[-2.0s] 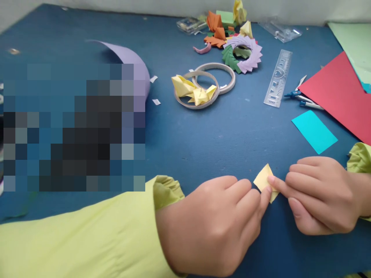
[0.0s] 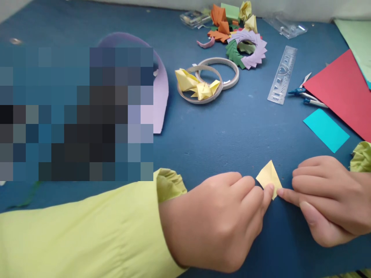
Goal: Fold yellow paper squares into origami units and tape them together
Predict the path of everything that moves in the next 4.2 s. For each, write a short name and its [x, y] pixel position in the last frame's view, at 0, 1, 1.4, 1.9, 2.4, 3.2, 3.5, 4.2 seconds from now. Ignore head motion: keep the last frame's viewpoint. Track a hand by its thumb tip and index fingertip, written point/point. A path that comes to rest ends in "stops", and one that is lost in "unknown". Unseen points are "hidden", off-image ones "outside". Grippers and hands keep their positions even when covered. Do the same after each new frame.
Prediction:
left hand: [263, 213]/[270, 197] [262, 211]/[269, 196] [264, 212]/[266, 200] [264, 213]/[248, 221] [263, 215]/[248, 222] [258, 214]/[248, 217] [259, 217]/[249, 215] [259, 204]/[249, 201]
right hand: [303, 216]/[293, 215] [296, 176]/[282, 182] [298, 205]/[306, 217] [289, 239]/[279, 208] outside/[276, 209] [291, 269]/[280, 209] [288, 262]/[283, 205] [279, 215]/[276, 189]

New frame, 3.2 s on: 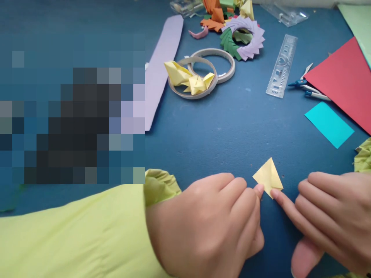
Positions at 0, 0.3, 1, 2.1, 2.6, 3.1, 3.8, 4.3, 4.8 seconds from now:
left hand: [257, 214]/[247, 216] [258, 218]/[249, 215] [258, 204]/[248, 201] [266, 188]/[264, 164] [264, 186]/[260, 168] [261, 190]/[265, 173] [262, 192]/[270, 176] stops
right hand: [292, 269]/[281, 208] [289, 262]/[283, 204] [279, 214]/[276, 188] [280, 205]/[269, 184] [280, 202]/[268, 181] [279, 198]/[268, 176] [279, 172]/[265, 159] [281, 172]/[267, 158] [282, 169]/[268, 154]

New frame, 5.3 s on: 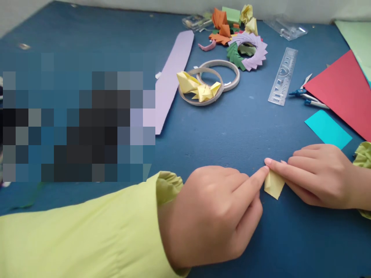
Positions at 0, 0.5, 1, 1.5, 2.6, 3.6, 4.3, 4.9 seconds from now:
small folded yellow paper square: [274, 182] [275, 183] [274, 183] [275, 182] [273, 180] [274, 181] [276, 170] [279, 186]
left hand: [257, 192]/[268, 173] [255, 197]/[268, 177] [257, 201]/[266, 180] [261, 212]/[270, 190] [260, 219]/[273, 198] [262, 194]/[264, 184] [260, 191]/[266, 179] [273, 176]/[270, 154]
right hand: [284, 174]/[269, 164] [284, 174]/[270, 164] [284, 175]/[270, 165] [284, 176]/[269, 165] [282, 177]/[268, 162] [279, 174]/[281, 175] [287, 168]/[295, 176] [294, 182]/[291, 187]

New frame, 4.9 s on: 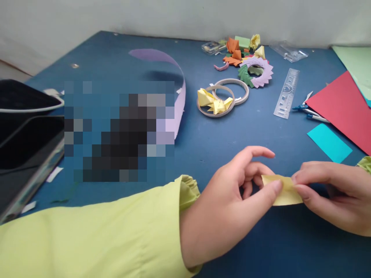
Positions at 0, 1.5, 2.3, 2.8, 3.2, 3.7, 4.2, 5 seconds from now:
small folded yellow paper square: [284, 191] [273, 188] [277, 206] [279, 205] [279, 206] [278, 208] [280, 199] [282, 198]
left hand: [279, 181]/[275, 162] [284, 188]/[277, 214] [283, 200]/[276, 233] [292, 199]/[278, 237] [293, 199]/[278, 235] [290, 198]/[275, 239] [285, 189]/[273, 232] [283, 188]/[272, 229]
right hand: [298, 187]/[295, 192] [294, 194]/[274, 178] [298, 205]/[284, 201] [300, 205]/[287, 196] [298, 202]/[285, 188] [301, 205]/[289, 200] [299, 195]/[286, 193] [295, 194]/[282, 189]

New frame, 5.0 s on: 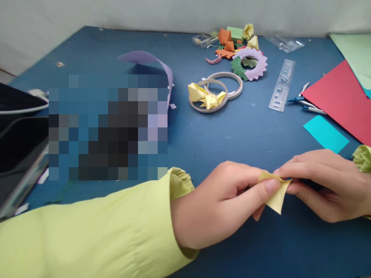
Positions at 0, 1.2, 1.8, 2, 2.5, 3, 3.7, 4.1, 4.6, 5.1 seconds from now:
small folded yellow paper square: [275, 191] [275, 181] [278, 182] [274, 186] [277, 178] [285, 196] [266, 170] [267, 175] [269, 181] [270, 183]
left hand: [277, 181]/[266, 221] [279, 178]/[268, 209] [278, 176]/[270, 200] [275, 178]/[270, 195] [270, 179]/[270, 201] [271, 196]/[271, 214] [274, 175]/[263, 194] [278, 179]/[270, 200] [281, 180]/[279, 195] [279, 179]/[278, 199]
right hand: [289, 187]/[276, 182] [294, 183]/[286, 184] [288, 193]/[291, 197] [290, 229]/[292, 207] [290, 182]/[292, 188] [292, 188]/[290, 199] [285, 192]/[278, 181] [292, 184]/[274, 181] [291, 185]/[276, 183] [290, 187]/[277, 187]

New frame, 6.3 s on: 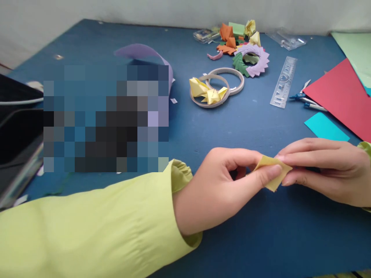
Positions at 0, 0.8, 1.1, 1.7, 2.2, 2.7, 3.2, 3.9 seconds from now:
small folded yellow paper square: [274, 171] [272, 174] [270, 173] [272, 174] [273, 178] stops
left hand: [281, 167]/[277, 187] [278, 168]/[276, 189] [280, 168]/[275, 189] [281, 169]/[275, 190] [282, 172]/[275, 196] [281, 174]/[276, 199] [279, 174]/[276, 194] [280, 172]/[279, 194]
right hand: [289, 179]/[277, 167] [288, 178]/[274, 170] [290, 177]/[276, 172] [289, 179]/[276, 173] [291, 179]/[279, 175] [291, 183]/[279, 174] [289, 182]/[279, 178] [289, 181]/[280, 178]

